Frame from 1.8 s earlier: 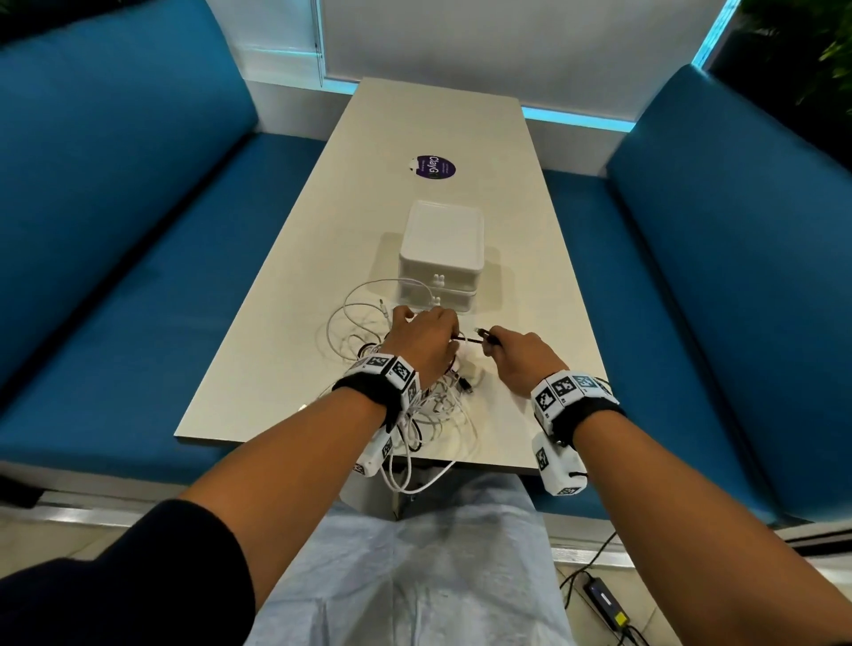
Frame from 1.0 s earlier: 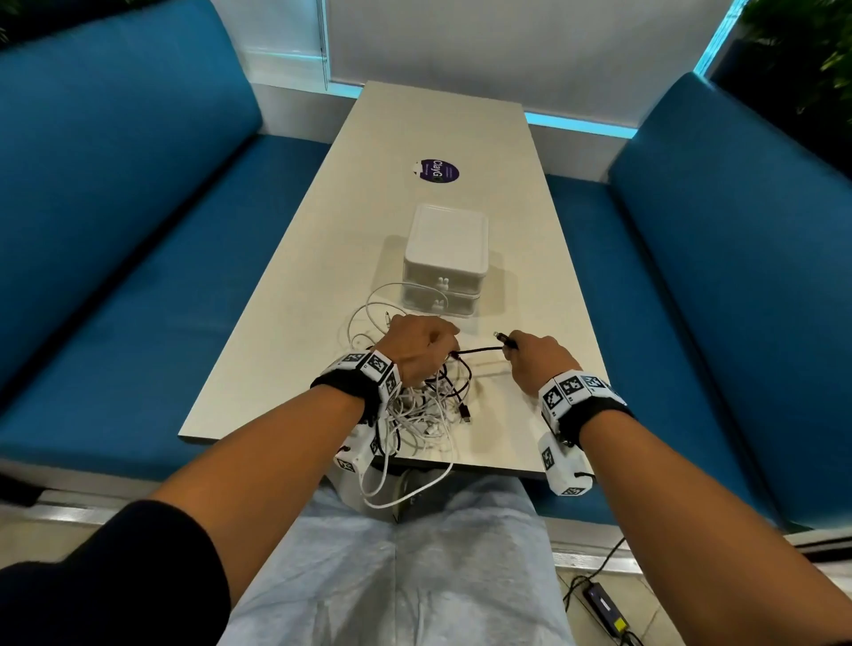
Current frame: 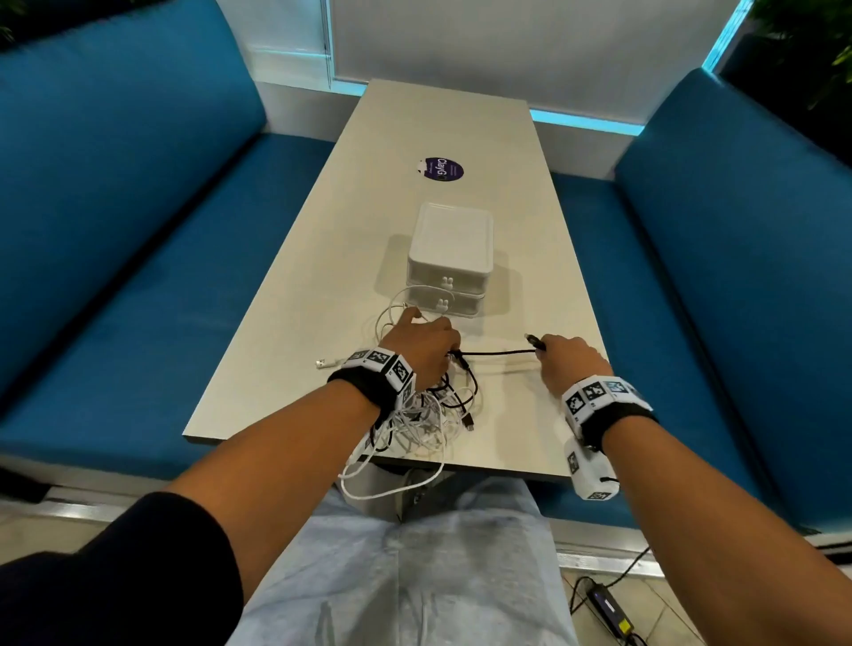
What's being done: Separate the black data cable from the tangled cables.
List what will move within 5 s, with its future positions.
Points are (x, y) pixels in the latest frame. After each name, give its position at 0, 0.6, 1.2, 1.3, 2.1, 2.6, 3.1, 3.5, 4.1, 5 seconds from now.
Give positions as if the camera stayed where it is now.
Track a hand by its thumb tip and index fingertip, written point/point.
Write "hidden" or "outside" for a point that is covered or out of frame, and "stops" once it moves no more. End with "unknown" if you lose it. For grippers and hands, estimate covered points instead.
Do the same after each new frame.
black data cable: (506, 352) (476, 351) (491, 350) (489, 351) (508, 354) (500, 349) (497, 358) (498, 353) (513, 355) (520, 359)
tangle of white cables: (423, 406) (417, 402) (409, 377) (408, 375) (390, 357) (376, 346) (374, 345) (368, 343) (364, 345) (345, 342)
thin black data cable: hidden hidden hidden hidden (356, 357) (356, 333) (358, 331) (356, 328) (363, 328) (340, 337)
left hand: (443, 355)/(454, 344) (454, 382)/(439, 337) (420, 352)/(436, 332) (420, 352)/(442, 330) (484, 367)/(481, 329) (404, 363)/(447, 340) (450, 378)/(451, 362) (440, 381)/(443, 358) (442, 370)/(442, 334) (445, 367)/(439, 364)
right hand: (544, 347)/(547, 358) (471, 352)/(478, 363) (482, 352)/(501, 371) (479, 353)/(498, 373) (488, 369)/(497, 384) (497, 351)/(517, 374) (487, 362)/(497, 375) (498, 358)/(508, 369) (510, 363)/(513, 369) (535, 353)/(542, 348)

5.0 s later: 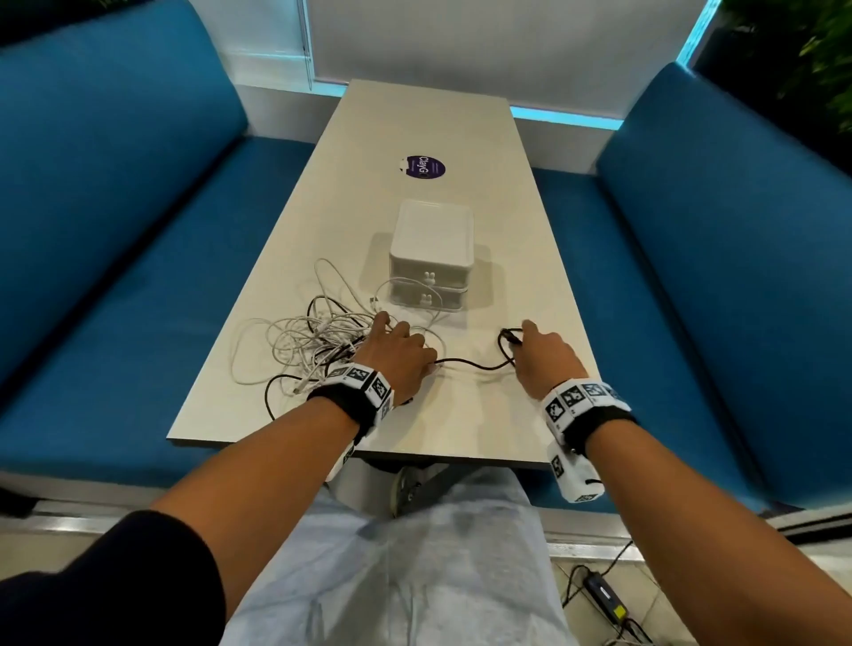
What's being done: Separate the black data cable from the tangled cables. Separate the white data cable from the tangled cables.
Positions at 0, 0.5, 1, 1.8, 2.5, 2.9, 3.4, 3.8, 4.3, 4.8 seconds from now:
black data cable: (503, 350) (518, 349) (508, 346) (513, 349) (500, 355) (530, 356) (495, 354) (526, 354) (523, 347) (520, 342)
right hand: (517, 343)/(524, 339) (465, 366)/(470, 376) (521, 353)/(525, 355) (458, 370)/(457, 375) (515, 338)/(514, 332) (453, 367)/(455, 375) (521, 348)/(523, 342) (449, 369)/(446, 368) (467, 362)/(469, 366) (475, 352)/(481, 352)

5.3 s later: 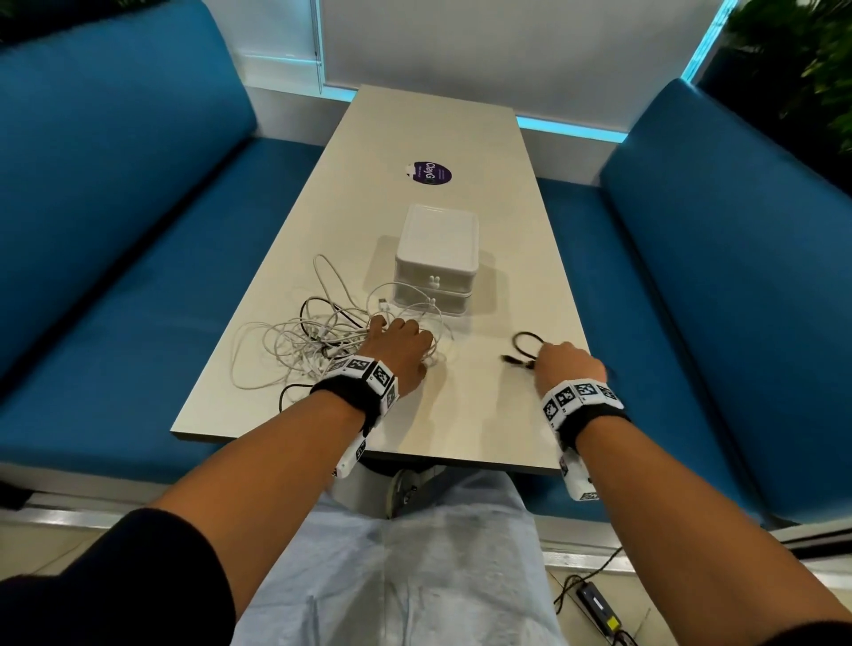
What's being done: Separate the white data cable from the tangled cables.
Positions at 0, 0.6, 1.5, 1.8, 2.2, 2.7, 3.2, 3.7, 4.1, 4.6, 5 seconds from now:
black data cable: (528, 350) (559, 352) (501, 351) (499, 350) (501, 351) (505, 349) (508, 345) (505, 336) (507, 338) (496, 344) (502, 338)
tangle of white cables: (322, 340) (326, 337) (355, 358) (350, 358) (350, 359) (341, 349) stops
thin black data cable: (314, 330) (314, 330) (335, 407) (333, 405) (348, 398) (351, 410) (424, 365) (452, 341) (453, 361) (459, 376) (455, 384)
left hand: (420, 362)/(424, 346) (438, 359)/(420, 322) (346, 375)/(397, 319) (338, 359)/(390, 297) (332, 367)/(371, 322) (385, 377)/(410, 372) (409, 346)/(404, 346) (424, 345)/(413, 349) (440, 373)/(438, 359) (440, 381)/(429, 376) (421, 383)/(425, 386)
right hand: (555, 365)/(551, 368) (486, 348)/(486, 355) (408, 351)/(398, 358) (399, 350)/(392, 354) (412, 357)/(412, 366) (426, 352)/(424, 360) (445, 346)/(430, 351) (488, 340)/(492, 353) (453, 343)/(466, 360) (503, 350)/(505, 360) (461, 331)/(460, 348)

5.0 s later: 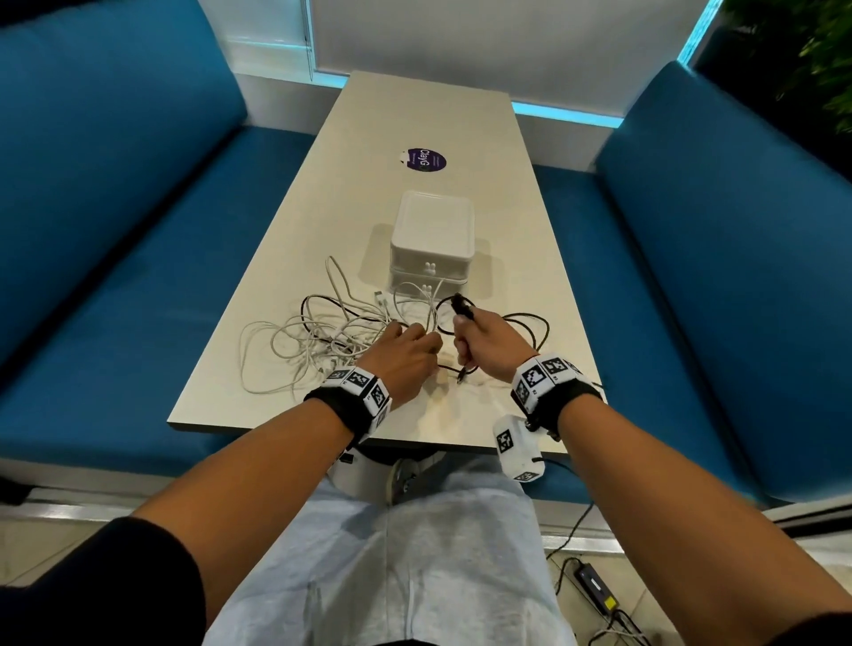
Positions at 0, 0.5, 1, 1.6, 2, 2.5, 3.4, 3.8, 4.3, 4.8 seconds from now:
black data cable: (499, 324) (494, 324) (508, 328) (500, 331) (509, 330) (502, 331) (509, 331) (501, 329) (513, 341) (504, 339)
tangle of white cables: (338, 336) (335, 337) (332, 337) (309, 342) (322, 343) (319, 344) (327, 344) (337, 341) (342, 342) (345, 344)
thin black data cable: (453, 368) (448, 367) (445, 355) (463, 355) (453, 354) (454, 359) (450, 358) (467, 346) (446, 354) (467, 353)
left hand: (418, 371)/(423, 373) (421, 367)/(429, 361) (432, 353)/(434, 355) (414, 354)/(411, 357) (430, 355)/(429, 362) (429, 355)/(421, 357) (440, 356)/(431, 355) (424, 348)/(425, 354) (431, 348)/(428, 353) (434, 351)/(425, 355)
right hand: (457, 317)/(456, 334) (467, 344)/(472, 353) (448, 341)/(452, 348) (512, 347)/(518, 353) (460, 333)/(468, 341) (480, 352)/(484, 354) (456, 357)/(457, 368) (509, 340)/(512, 346) (450, 351)/(450, 359) (515, 348)/(514, 353)

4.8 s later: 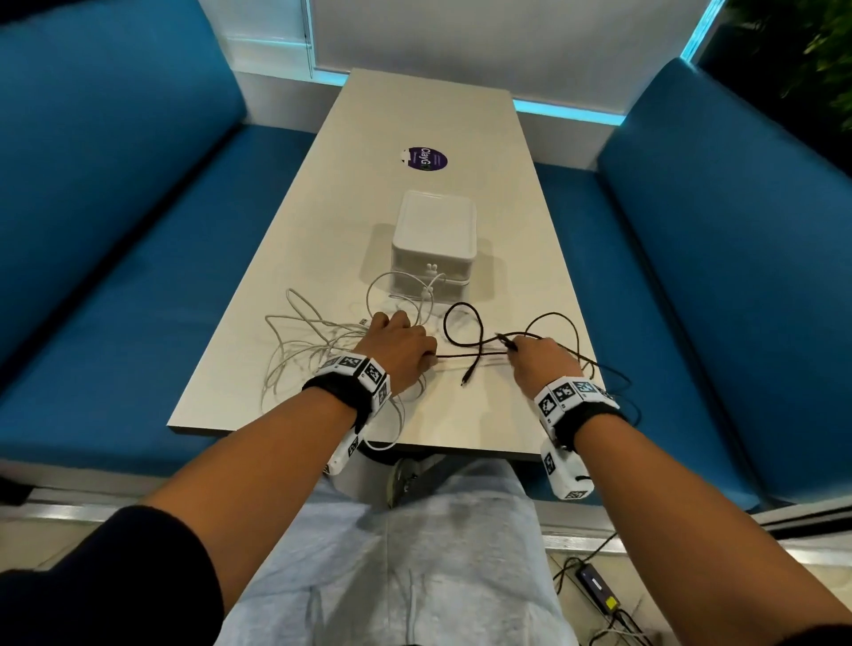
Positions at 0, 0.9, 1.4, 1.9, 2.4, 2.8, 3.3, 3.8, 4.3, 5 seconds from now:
black data cable: (506, 341) (516, 343) (514, 339) (517, 339) (523, 334) (523, 342) (553, 345) (541, 335) (547, 336) (563, 359)
tangle of white cables: (346, 346) (347, 343) (348, 346) (354, 346) (368, 348) (379, 358) (384, 360) (390, 359) (393, 362) (395, 367)
thin black data cable: (469, 354) (451, 365) (468, 364) (517, 325) (469, 357) (503, 361) hidden hidden hidden hidden
left hand: (436, 353)/(427, 357) (438, 361)/(429, 359) (437, 356)/(428, 359) (442, 352)/(436, 354) (443, 367)/(439, 355) (393, 367)/(410, 348) (398, 372)/(421, 349) (409, 357)/(430, 333) (403, 340)/(417, 316) (408, 364)/(389, 360)
right hand: (517, 350)/(516, 355) (459, 363)/(462, 371) (497, 341)/(499, 343) (453, 353)/(454, 366) (490, 349)/(494, 355) (550, 352)/(550, 355) (472, 351)/(475, 357) (538, 362)/(539, 361) (527, 370)/(527, 368) (452, 356)/(447, 374)

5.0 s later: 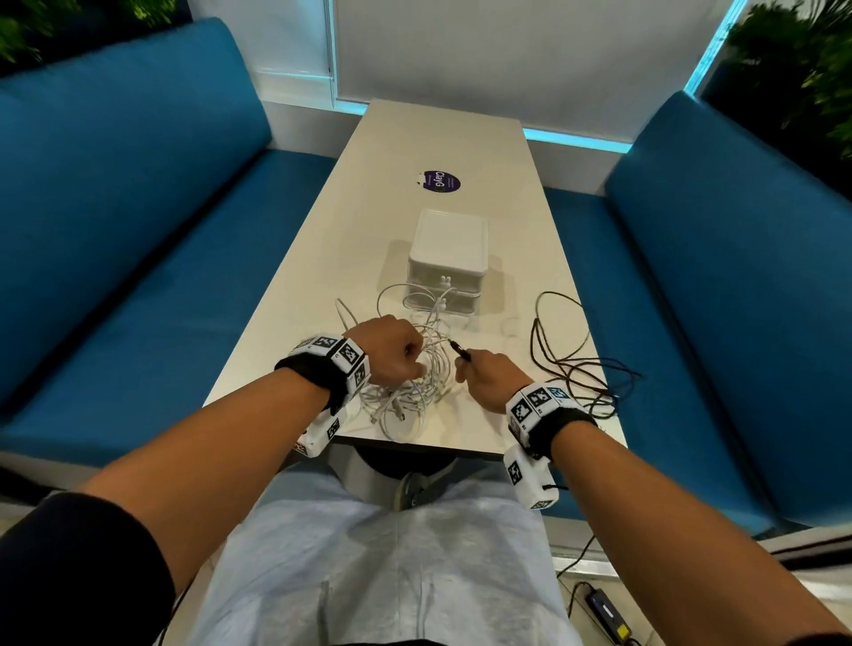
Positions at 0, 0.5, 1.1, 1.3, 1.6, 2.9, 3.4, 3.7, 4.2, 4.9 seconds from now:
black data cable: (570, 366) (548, 370) (547, 373) (551, 368) (559, 367) (550, 361) (517, 351) (540, 364) (539, 364) (545, 370)
tangle of white cables: (410, 370) (404, 356) (401, 357) (403, 351) (401, 349) (379, 350) stops
white data cable: hidden (414, 394) (429, 378) (453, 362) (473, 347) (447, 352) (477, 378) (458, 366) (456, 370) (451, 372)
left hand: (422, 368)/(404, 364) (407, 380)/(404, 364) (406, 371)/(429, 345) (412, 369)/(445, 362) (450, 359)/(444, 357) (426, 396)/(434, 386) (438, 376)/(427, 376) (451, 371)/(436, 377) (432, 372)/(429, 373) (423, 372)/(434, 374)
right hand: (463, 361)/(458, 379) (415, 405)/(427, 406) (432, 381)/(440, 380) (460, 361)/(472, 365) (473, 342)/(483, 358) (441, 339)/(444, 357) (514, 356)/(524, 374) (465, 355)/(472, 362) (477, 366)/(481, 367) (460, 373)/(456, 382)

